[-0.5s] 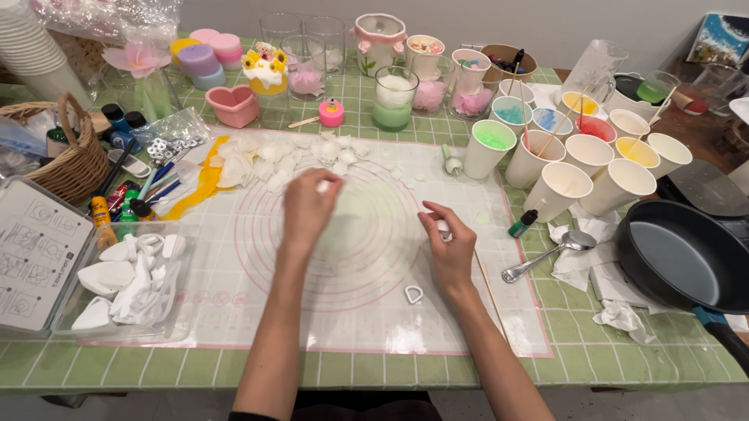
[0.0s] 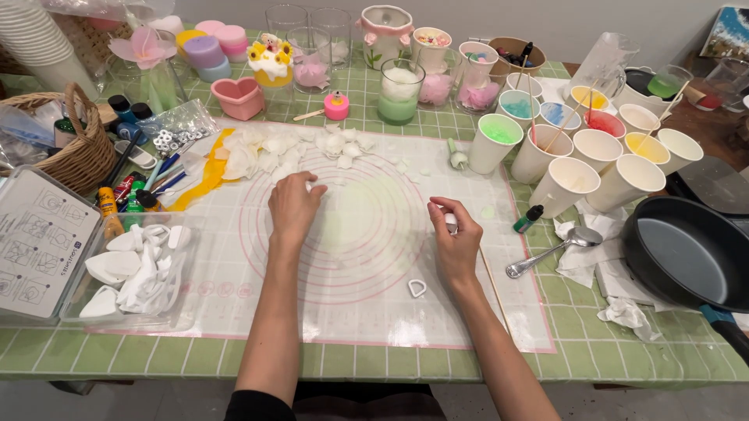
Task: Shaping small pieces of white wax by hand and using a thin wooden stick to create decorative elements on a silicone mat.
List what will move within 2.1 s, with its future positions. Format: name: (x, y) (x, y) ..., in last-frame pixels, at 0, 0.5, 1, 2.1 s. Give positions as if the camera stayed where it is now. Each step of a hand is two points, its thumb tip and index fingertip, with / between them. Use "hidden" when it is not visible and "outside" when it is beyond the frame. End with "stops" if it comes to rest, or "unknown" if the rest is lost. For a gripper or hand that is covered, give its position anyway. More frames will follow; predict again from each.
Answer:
white petal-shaped outline cutter: (417, 288) (417, 288) (414, 285) (387, 237)
small white wax piece: (451, 222) (467, 216) (467, 216) (422, 240)
flat white wax petal: (311, 186) hidden hidden (380, 296)
left hand: (323, 188)/(313, 180) (397, 319)/(397, 302) (413, 298)/(411, 282) (385, 250)/(380, 231)
right hand: (432, 206)/(431, 200) (455, 199)/(449, 196) (456, 199)/(447, 196) (402, 238)/(396, 230)

